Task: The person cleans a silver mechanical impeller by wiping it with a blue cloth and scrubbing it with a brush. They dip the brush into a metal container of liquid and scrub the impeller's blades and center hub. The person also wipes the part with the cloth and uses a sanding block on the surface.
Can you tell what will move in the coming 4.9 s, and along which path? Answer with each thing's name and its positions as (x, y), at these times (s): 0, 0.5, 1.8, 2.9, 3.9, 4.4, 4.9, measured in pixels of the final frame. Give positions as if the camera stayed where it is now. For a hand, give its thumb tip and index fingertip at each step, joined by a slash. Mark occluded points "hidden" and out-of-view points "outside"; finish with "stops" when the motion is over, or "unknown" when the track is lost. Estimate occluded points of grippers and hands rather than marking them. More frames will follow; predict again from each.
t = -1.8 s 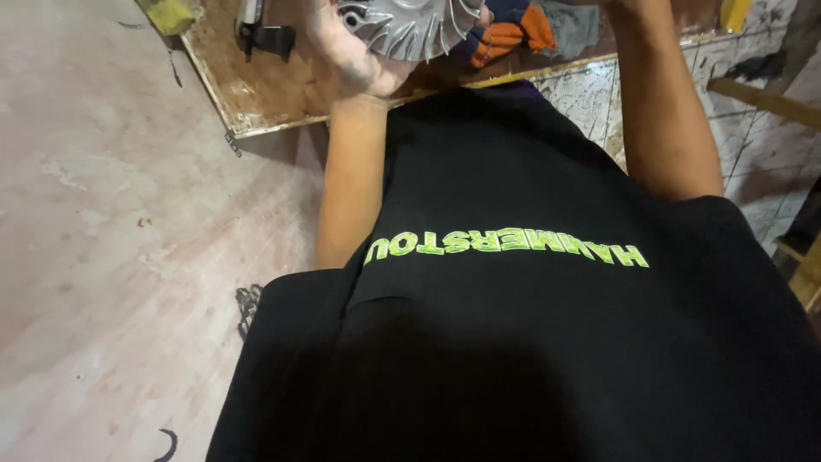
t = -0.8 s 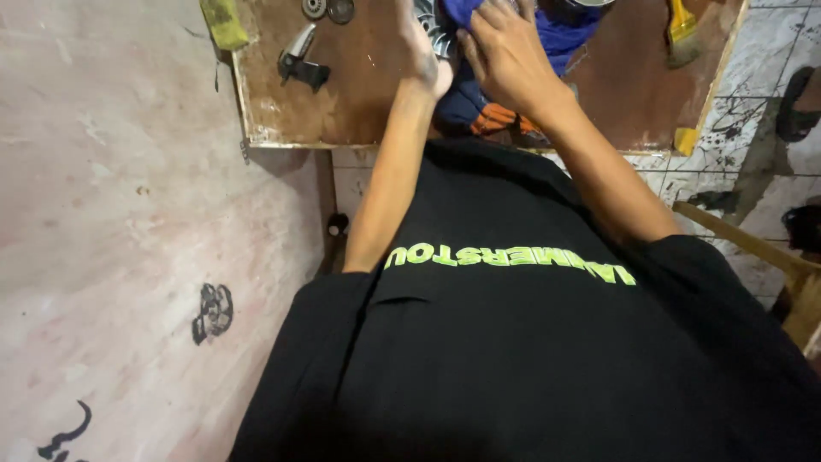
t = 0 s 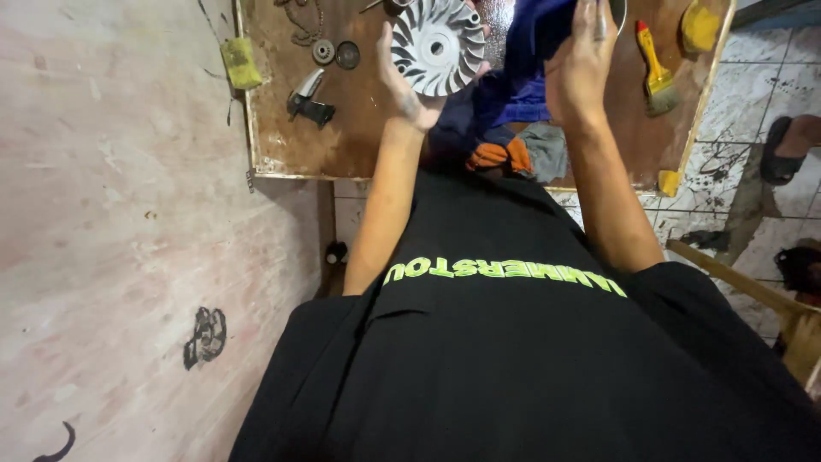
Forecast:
silver finned impeller disc: (436, 46) (428, 17) (438, 55) (437, 46) (407, 56) (422, 46) (414, 62)
blue cloth: (526, 64) (521, 74) (549, 76) (547, 71) (527, 77) stops
gray sanding block: hidden hidden hidden hidden outside (603, 8) (594, 10)
left hand: (388, 19)/outside (402, 12)/outside (410, 23)/outside (401, 24)/outside (350, 39)/(401, 3) (363, 27)/outside (356, 42)/(408, 11)
right hand: (525, 48)/(512, 49) (461, 74)/(458, 46) (449, 70)/(435, 20) (471, 62)/(472, 40) (597, 1)/outside outside outside

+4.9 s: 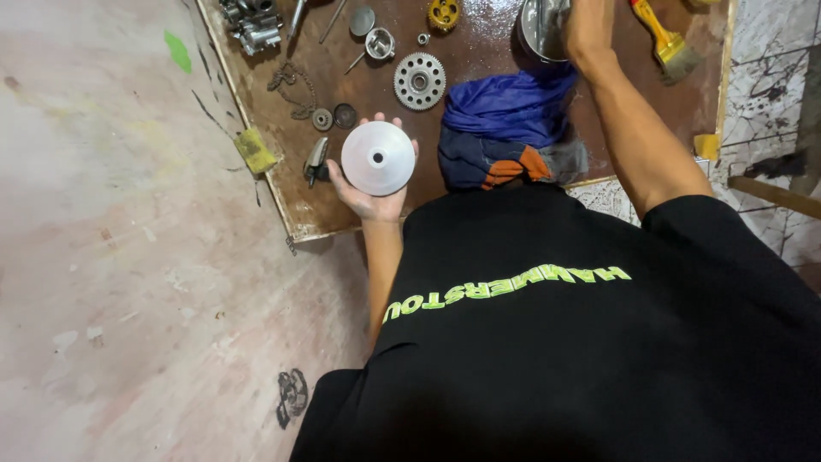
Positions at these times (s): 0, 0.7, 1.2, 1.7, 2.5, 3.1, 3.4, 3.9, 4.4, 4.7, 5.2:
silver finned impeller disc: (378, 158) (369, 155) (391, 155) (395, 157) (394, 158) (392, 158) (391, 156) (392, 153) (393, 156) (395, 152) (396, 138)
gray sanding block: (554, 23) (549, 28) (561, 9) (553, 39) outside outside outside outside outside outside (569, 1)
left hand: (323, 161)/(361, 117) (314, 156)/(353, 113) (331, 147)/(383, 111) (340, 145)/(389, 110) (339, 146)/(387, 113) (342, 147)/(388, 111) (343, 149)/(385, 112) (343, 146)/(390, 109) (339, 145)/(389, 108) (343, 142)/(394, 107) (341, 128)/(393, 90)
right hand: (569, 5)/outside (538, 33)/(552, 27) (555, 24)/(559, 10) (545, 37)/(552, 30) outside outside outside outside outside outside (569, 0)/outside

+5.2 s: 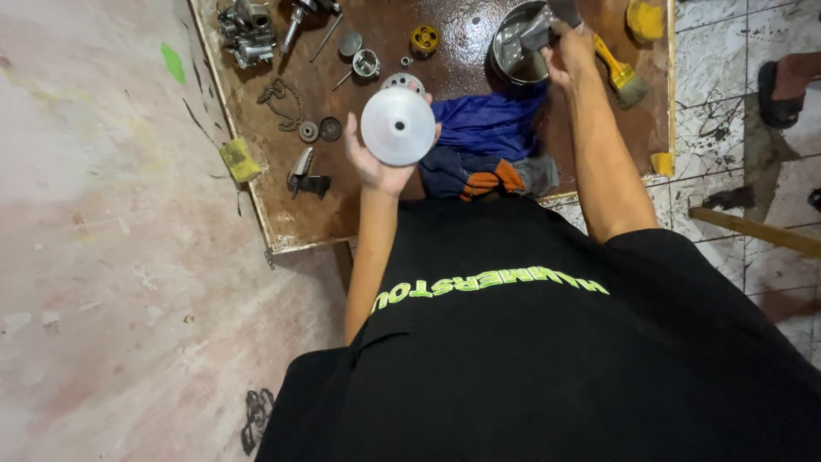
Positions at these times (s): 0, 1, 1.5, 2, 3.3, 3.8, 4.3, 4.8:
silver finned impeller disc: (398, 126) (398, 108) (400, 147) (382, 128) (429, 103) (425, 116) (433, 111) (405, 121)
gray sanding block: (552, 23) (378, 159) (389, 120) (415, 144) (507, 42) (431, 118) (411, 145) (418, 124)
left hand: (347, 112)/(397, 81) (348, 107)/(396, 68) (368, 114)/(399, 85) (334, 116)/(380, 82) (386, 88)/(425, 61) (393, 102)/(432, 60) (406, 109)/(434, 77) (375, 123)/(406, 74)
right hand: (552, 23)/(557, 12) (384, 187)/(372, 141) (388, 161)/(385, 103) (426, 138)/(417, 126) (504, 54)/(503, 44) (439, 144)/(438, 131) (427, 166)/(410, 142) (428, 154)/(413, 128)

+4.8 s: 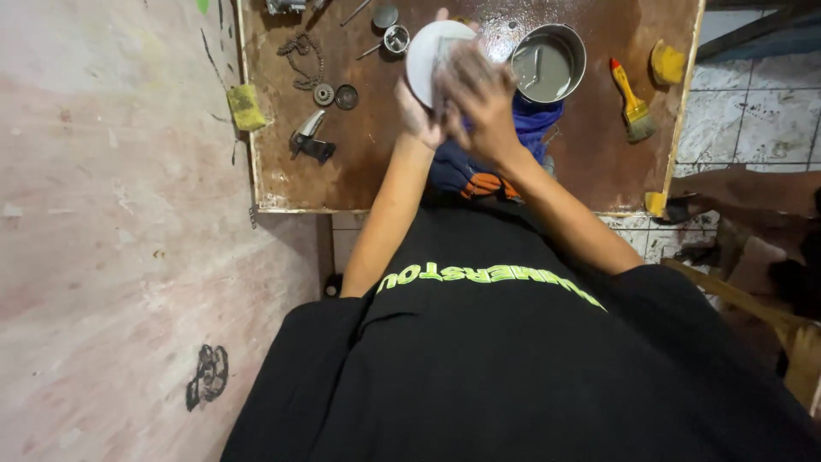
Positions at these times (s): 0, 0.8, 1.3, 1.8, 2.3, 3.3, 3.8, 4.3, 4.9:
silver finned impeller disc: (436, 62) (455, 76) (450, 73) (451, 92) (446, 83) (451, 88) (445, 75) (450, 84) (450, 82)
gray sanding block: (446, 71) (430, 90) (478, 80) (465, 80) (463, 101) (456, 87) (455, 75) (475, 60) (438, 90)
left hand: (407, 55)/(447, 13) (416, 65)/(461, 47) (418, 64)/(451, 38) (428, 69)/(465, 53) (403, 66)/(452, 46) (439, 80)/(474, 70) (426, 71)/(464, 57) (425, 62)/(464, 46) (436, 56)/(468, 41)
right hand: (450, 105)/(441, 73) (442, 117)/(426, 83) (466, 115)/(468, 75) (463, 117)/(458, 75) (460, 136)/(457, 97) (466, 106)/(460, 77) (449, 113)/(448, 78) (471, 95)/(466, 59) (437, 127)/(440, 78)

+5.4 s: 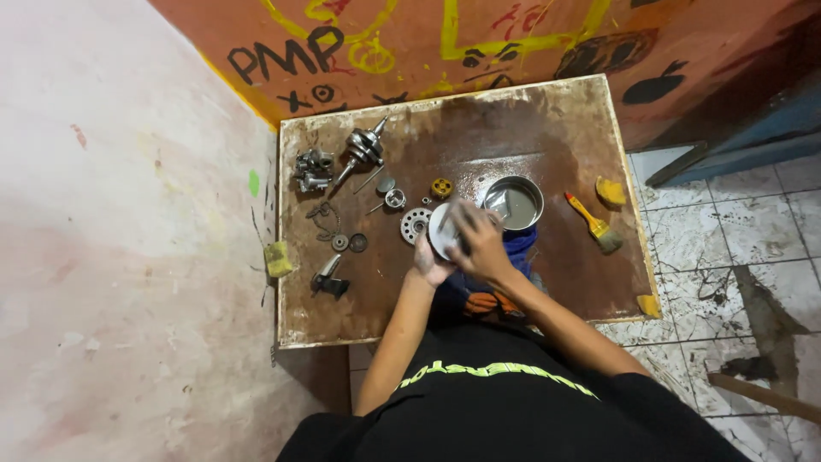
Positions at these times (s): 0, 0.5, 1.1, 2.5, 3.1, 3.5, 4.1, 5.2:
silver finned impeller disc: (444, 231) (442, 232) (437, 243) (441, 249) (439, 252) (445, 252) (435, 248) (428, 258)
gray sanding block: (452, 218) (456, 216) (454, 236) (449, 230) (431, 263) (452, 229) (460, 257) (515, 200)
left hand: (430, 217)/(458, 203) (427, 219)/(454, 206) (413, 229)/(446, 215) (418, 237)/(446, 223) (414, 239)/(448, 228) (425, 228)/(458, 218) (406, 239)/(436, 218) (393, 251)/(422, 229)
right hand: (447, 252)/(446, 216) (450, 239)/(451, 215) (447, 264)/(446, 239) (450, 259)/(446, 234) (441, 272)/(433, 246) (451, 256)/(446, 230) (460, 286)/(455, 254) (502, 200)/(506, 196)

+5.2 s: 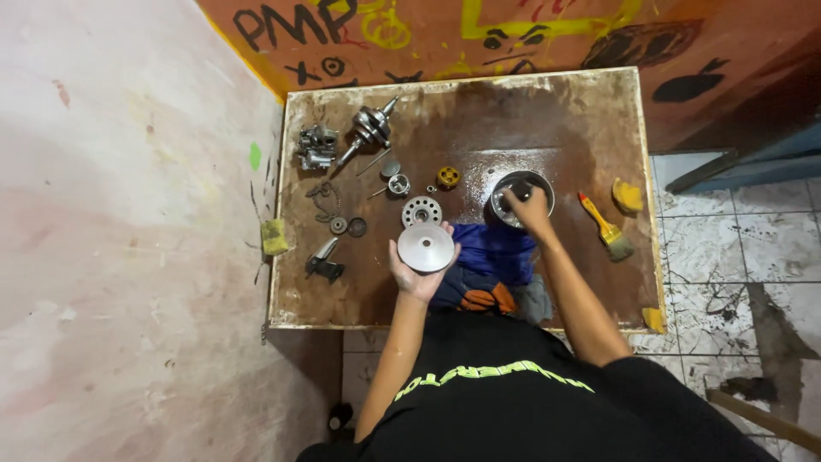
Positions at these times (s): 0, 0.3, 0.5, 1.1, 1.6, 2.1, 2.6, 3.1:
silver finned impeller disc: (425, 246) (438, 244) (463, 240) (444, 226) (450, 223) (444, 231) (441, 241) (455, 229)
gray sanding block: (518, 193) (446, 251) (474, 216) (434, 231) (436, 263) (459, 221) (450, 246) (435, 253)
left hand: (389, 238)/(420, 217) (422, 222)/(452, 206) (438, 218)/(473, 206) (427, 204)/(462, 192) (417, 208)/(454, 196) (417, 216)/(452, 207) (424, 223)/(459, 209) (428, 214)/(471, 209)
right hand: (504, 191)/(509, 187) (453, 241)/(443, 219) (460, 236)/(456, 199) (438, 238)/(429, 211) (437, 268)/(436, 225) (454, 240)/(443, 210) (440, 265)/(435, 223) (444, 252)/(436, 214)

